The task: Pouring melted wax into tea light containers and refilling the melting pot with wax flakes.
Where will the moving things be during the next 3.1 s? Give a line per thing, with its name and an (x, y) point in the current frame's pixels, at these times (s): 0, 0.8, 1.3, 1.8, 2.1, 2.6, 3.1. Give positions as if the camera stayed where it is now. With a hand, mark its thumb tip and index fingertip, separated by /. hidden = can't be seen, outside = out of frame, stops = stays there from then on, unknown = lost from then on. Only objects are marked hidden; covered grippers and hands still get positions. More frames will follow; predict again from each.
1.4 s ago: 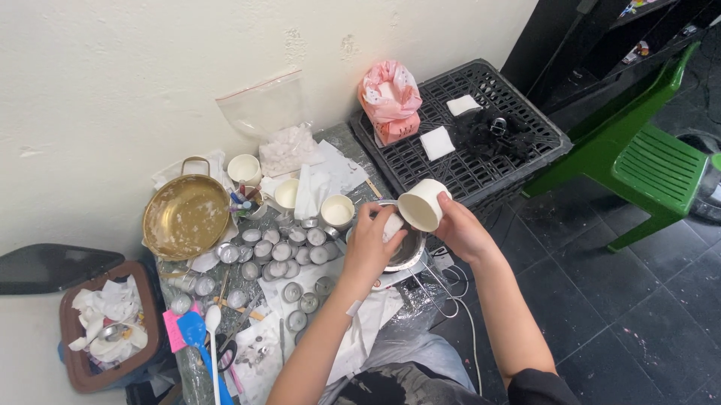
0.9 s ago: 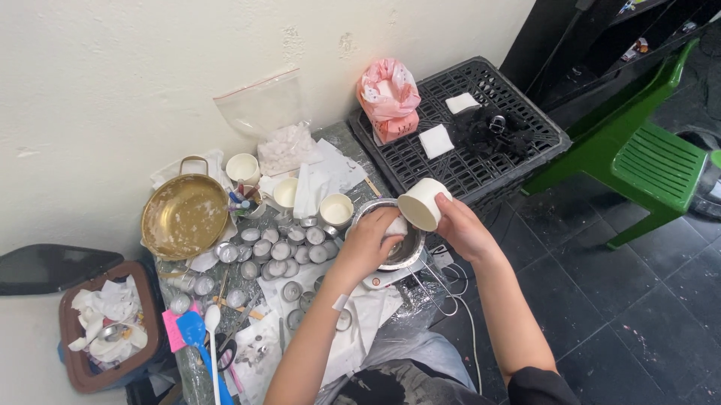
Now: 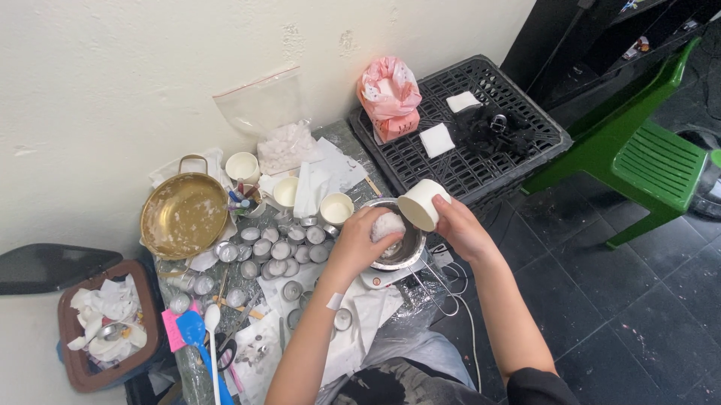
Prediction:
left hand: (399, 237)/(389, 210) (380, 216)/(381, 205) (402, 240)/(384, 194) (409, 243)/(383, 190) (400, 240)/(384, 193) (404, 239)/(389, 200) (386, 235)/(380, 199)
right hand: (438, 196)/(419, 195) (427, 211)/(414, 200) (428, 210)/(416, 198) (430, 211)/(421, 196) (434, 208)/(423, 195) (439, 205)/(425, 194) (440, 199)/(417, 194)

